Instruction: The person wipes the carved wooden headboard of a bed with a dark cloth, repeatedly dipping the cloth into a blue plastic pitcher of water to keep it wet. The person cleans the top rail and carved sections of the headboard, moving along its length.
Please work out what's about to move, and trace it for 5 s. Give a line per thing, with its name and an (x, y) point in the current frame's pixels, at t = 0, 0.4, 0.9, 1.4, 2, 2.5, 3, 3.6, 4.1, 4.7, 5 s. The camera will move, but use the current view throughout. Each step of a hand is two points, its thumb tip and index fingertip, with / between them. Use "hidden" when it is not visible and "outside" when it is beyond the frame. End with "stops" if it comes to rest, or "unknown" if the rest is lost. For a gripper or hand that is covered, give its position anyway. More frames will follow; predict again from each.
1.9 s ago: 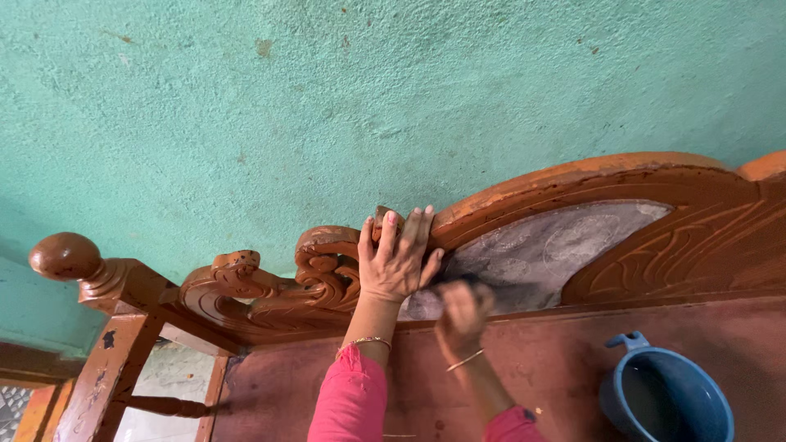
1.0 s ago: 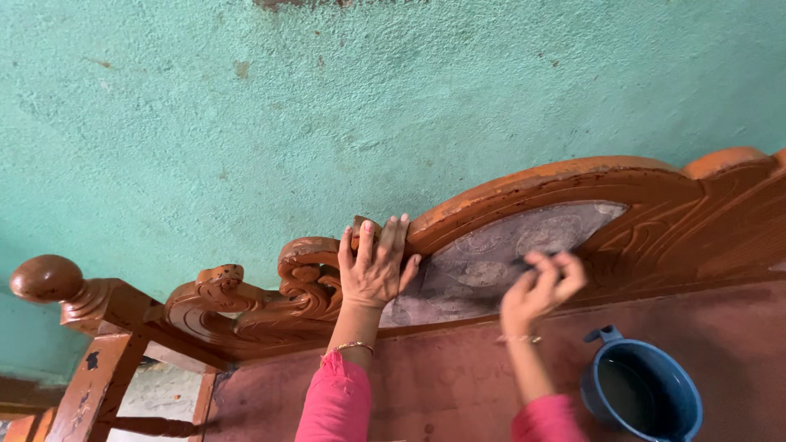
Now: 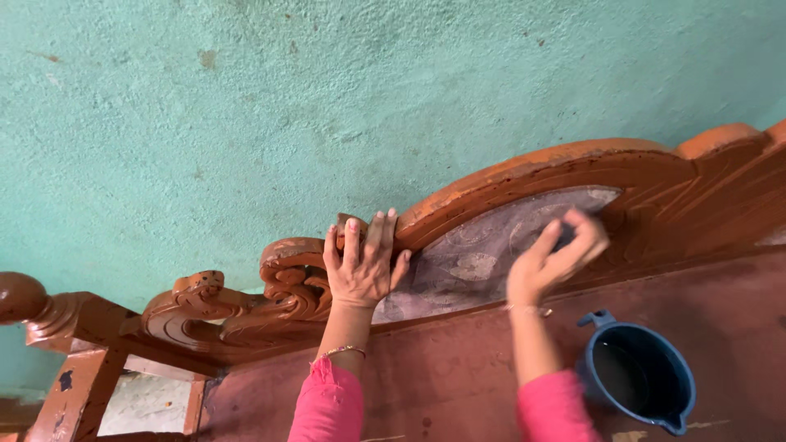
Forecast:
dark cloth: (562, 233) (484, 286) (410, 307) (511, 227) (575, 182) (493, 176) (646, 153) (542, 288) (476, 317) (411, 346) (387, 357)
blue plastic pitcher: (636, 373) (636, 373) (636, 373) (636, 373) (636, 373) (636, 373) (636, 373) (636, 373) (589, 352) (412, 357) (404, 370)
left hand: (405, 247)/(392, 212) (406, 248)/(393, 212) (407, 249)/(395, 214) (408, 248)/(394, 214) (400, 249)/(393, 210) (397, 252)/(390, 213) (487, 235)/(458, 182) (460, 319)/(462, 270) (495, 393)/(477, 339) (395, 380)/(376, 365) (385, 388)/(370, 375)
right hand: (548, 229)/(560, 223) (477, 283)/(484, 274) (418, 308)/(419, 299) (501, 230)/(503, 225) (582, 188)/(581, 173) (520, 174)/(508, 165) (661, 147)/(656, 138) (566, 277)/(545, 271) (611, 350)/(623, 353) (433, 333)/(453, 335) (391, 363)/(391, 352)

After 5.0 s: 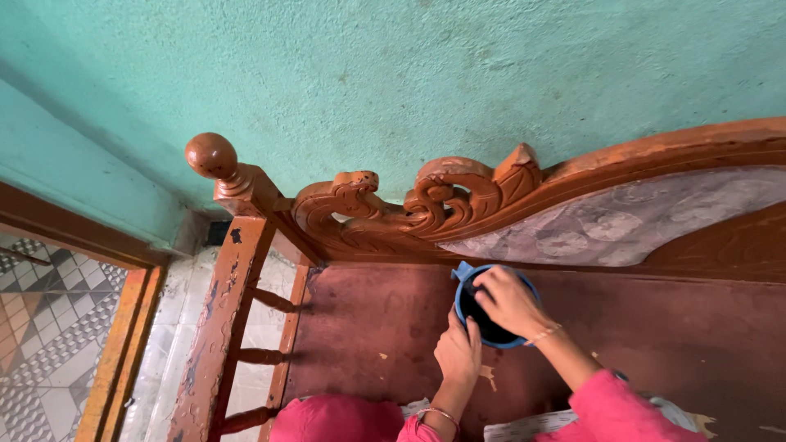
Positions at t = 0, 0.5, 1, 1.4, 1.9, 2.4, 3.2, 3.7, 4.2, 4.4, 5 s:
dark cloth: (479, 291) (485, 307) (490, 308) (489, 312) (499, 291) (488, 291) (494, 291) (507, 279) (521, 265) (586, 237) outside
left hand: (471, 318)/(456, 303) (474, 318)/(460, 301) (470, 313)/(458, 299) (469, 311)/(458, 298) (475, 311)/(452, 280) (491, 332)/(458, 282) (494, 337)/(462, 283) (499, 339)/(465, 284) (514, 351)/(480, 290) (553, 342)/(517, 274) (701, 210)/(692, 147)
right hand: (483, 297)/(484, 287) (497, 322)/(495, 315) (504, 329)/(495, 317) (496, 343)/(499, 334) (491, 295)/(489, 289) (488, 275)/(495, 286) (487, 278)/(488, 291) (492, 259)/(506, 277) (508, 261)/(523, 247) (573, 249)/(599, 218) outside

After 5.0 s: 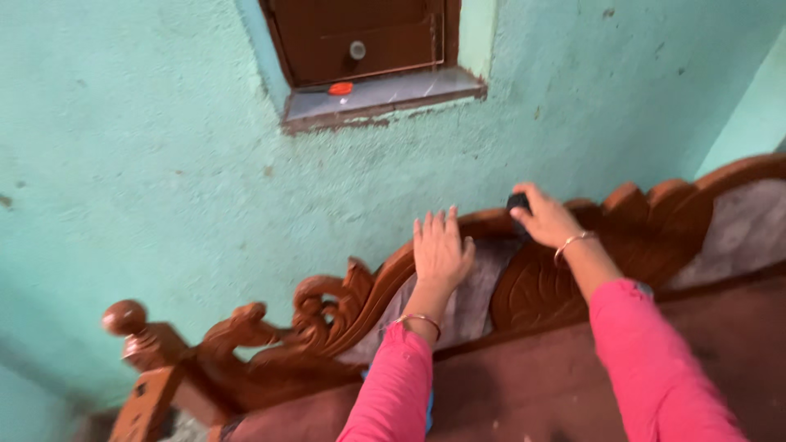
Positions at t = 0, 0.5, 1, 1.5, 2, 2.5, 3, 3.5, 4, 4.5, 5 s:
dark cloth: (518, 209) (528, 190) (525, 171) (521, 184) (505, 181) (595, 188) (583, 193) (569, 176) (559, 203) (565, 175) (582, 161)
left hand: (467, 237)/(449, 210) (466, 201)/(460, 200) (484, 198)/(469, 173) (496, 190)/(476, 170) (504, 190)/(490, 173) (510, 186)/(486, 177) (512, 184)/(492, 186) (512, 190)/(500, 180) (508, 190)/(504, 174) stops
right hand: (516, 209)/(518, 188) (524, 185)/(528, 175) (522, 172)/(527, 160) (527, 191)/(522, 172) (510, 183)/(499, 171) (601, 181)/(584, 166) (594, 183)/(574, 179) (577, 186)/(570, 167) (554, 217)/(537, 207) (565, 150)/(553, 138) (586, 166)/(573, 145)

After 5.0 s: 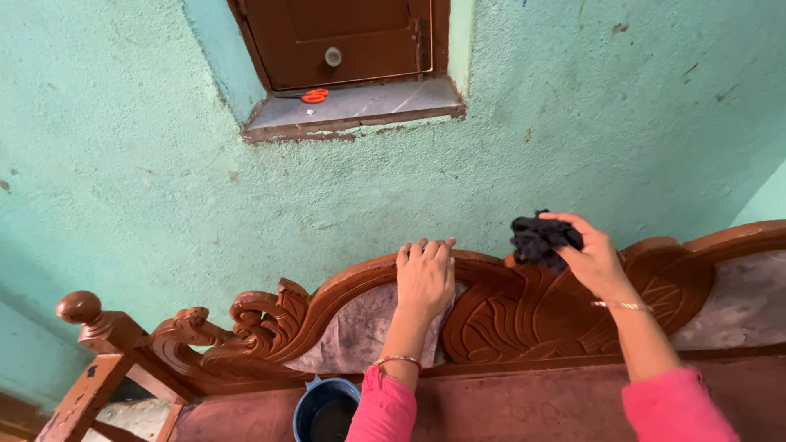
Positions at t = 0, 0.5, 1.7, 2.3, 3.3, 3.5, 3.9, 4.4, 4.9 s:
dark cloth: (543, 241) (504, 251) (541, 263) (551, 265) (452, 340) (481, 299) (451, 352) (486, 364) (434, 386)
left hand: (450, 258)/(451, 237) (450, 257)/(451, 237) (451, 263)/(453, 237) (452, 261)/(455, 237) (457, 262)/(458, 239) (460, 258)/(461, 234) (444, 316)/(444, 295) (423, 355)/(418, 334) (404, 419)/(391, 389)
right hand: (547, 246)/(535, 221) (471, 286)/(490, 259) (524, 272)/(546, 249) (541, 270)/(562, 246) (463, 336)/(458, 317) (478, 311)/(491, 289) (454, 362)/(447, 340) (493, 373)/(485, 359) (430, 383)/(448, 381)

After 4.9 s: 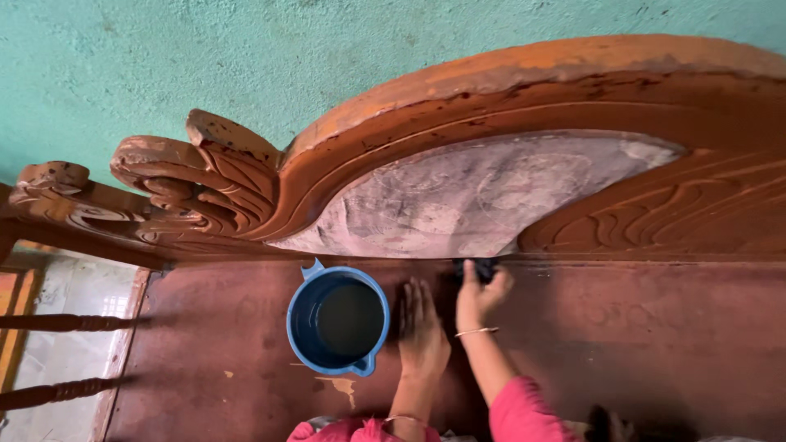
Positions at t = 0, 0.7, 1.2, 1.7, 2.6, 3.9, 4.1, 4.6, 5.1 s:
dark cloth: (476, 269) (442, 264) (476, 265) (475, 263) (616, 256) (739, 173) (669, 193) outside outside
left hand: (440, 316)/(424, 279) (430, 299)/(402, 268) (428, 301)/(399, 271) (436, 297)/(406, 271) (493, 266)/(495, 225) (729, 92)/outside (724, 96)/outside (720, 96)/outside (708, 98)/outside
right hand: (472, 266)/(496, 265) (435, 258)/(470, 251) (462, 264)/(470, 263) (463, 254)/(460, 254) (609, 255)/(626, 252) (720, 172)/(780, 165) (661, 195)/(668, 197) outside outside

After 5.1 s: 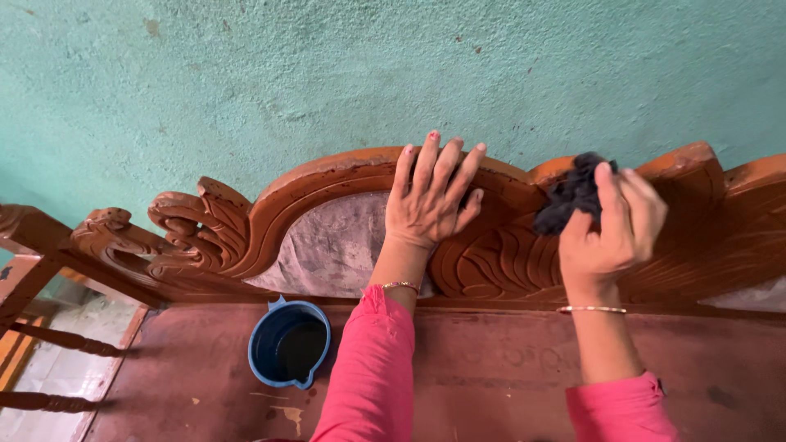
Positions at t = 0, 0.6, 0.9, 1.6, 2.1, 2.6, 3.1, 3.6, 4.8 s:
dark cloth: (575, 194) (564, 188) (470, 253) (484, 244) (484, 261) (498, 247) (545, 227) (517, 171) (607, 181)
left hand: (477, 187)/(479, 144) (477, 190)/(479, 146) (478, 190)/(480, 147) (480, 187)/(482, 144) (481, 189)/(483, 146) (482, 189)/(484, 146) (480, 188)/(482, 146) (478, 192)/(478, 149) (464, 204)/(460, 153)
right hand: (582, 203)/(587, 178) (558, 205)/(559, 180) (477, 262)/(447, 253) (488, 247)/(482, 230) (475, 272)/(455, 260) (493, 250)/(496, 231) (547, 230)/(550, 213) (537, 174)/(531, 160) (599, 208)/(603, 167)

